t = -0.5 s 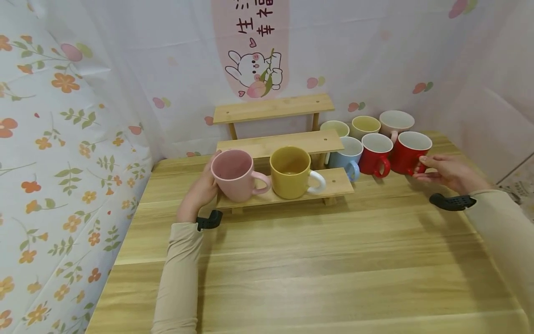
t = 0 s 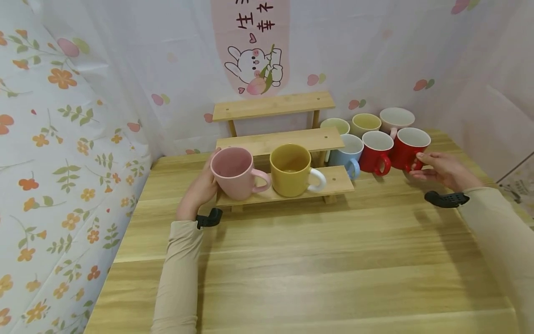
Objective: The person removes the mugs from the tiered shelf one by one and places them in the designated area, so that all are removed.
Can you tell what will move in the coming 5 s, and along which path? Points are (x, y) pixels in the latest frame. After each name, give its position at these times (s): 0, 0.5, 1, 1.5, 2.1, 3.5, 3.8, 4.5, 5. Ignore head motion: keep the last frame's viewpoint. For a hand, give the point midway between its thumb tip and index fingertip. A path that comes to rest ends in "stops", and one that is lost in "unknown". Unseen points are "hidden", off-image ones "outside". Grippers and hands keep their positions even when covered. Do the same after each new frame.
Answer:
yellow mug with white handle: (291, 170) (291, 170) (291, 170) (291, 170) (291, 170) (291, 170) (294, 170) (324, 171) (354, 173)
right hand: (421, 157) (421, 156) (426, 154) (401, 158) (366, 165) (318, 179) (321, 181) (351, 183) (383, 188)

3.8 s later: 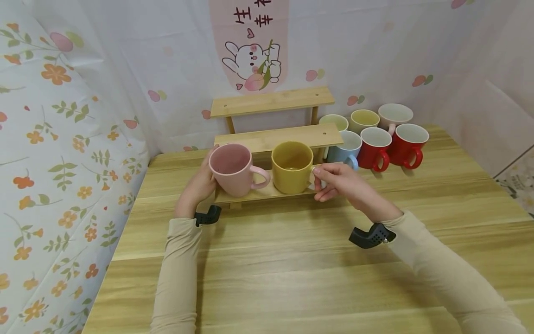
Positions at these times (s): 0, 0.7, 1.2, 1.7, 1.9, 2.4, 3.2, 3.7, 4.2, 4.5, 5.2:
yellow mug with white handle: (293, 167) (323, 167) (353, 170) (384, 174) (385, 175) (379, 176) (375, 174) (371, 169) stops
right hand: (319, 178) (350, 180) (382, 185) (414, 193) (413, 193) (404, 192) (395, 187) (386, 183) (386, 183) (393, 179) (384, 173)

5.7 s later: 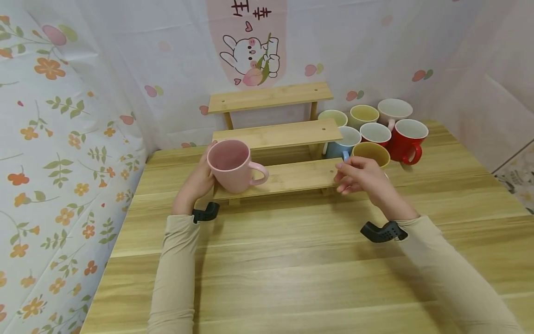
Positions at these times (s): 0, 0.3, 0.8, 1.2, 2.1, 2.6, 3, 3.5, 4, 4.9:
large pink mug: (230, 166) (230, 166) (230, 166) (230, 166) (230, 166) (245, 165) (266, 164) (296, 164) (331, 162) (412, 158)
right hand: (342, 168) (322, 168) (291, 167) (272, 168) (262, 172) (275, 174) (297, 174) (327, 177) (365, 177) (455, 181)

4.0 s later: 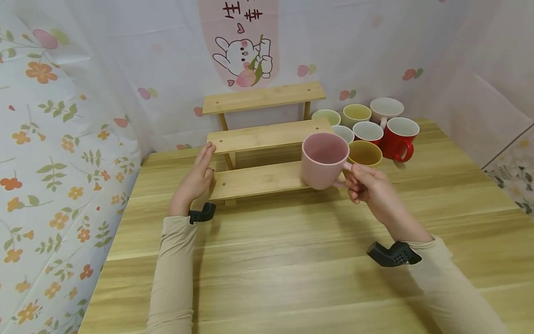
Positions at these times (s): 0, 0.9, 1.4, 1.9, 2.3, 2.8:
large pink mug: (324, 161) (402, 155) (416, 159) (406, 162) (403, 162) hidden
right hand: (356, 175) (443, 177) (451, 177) (434, 178) (429, 178) unknown

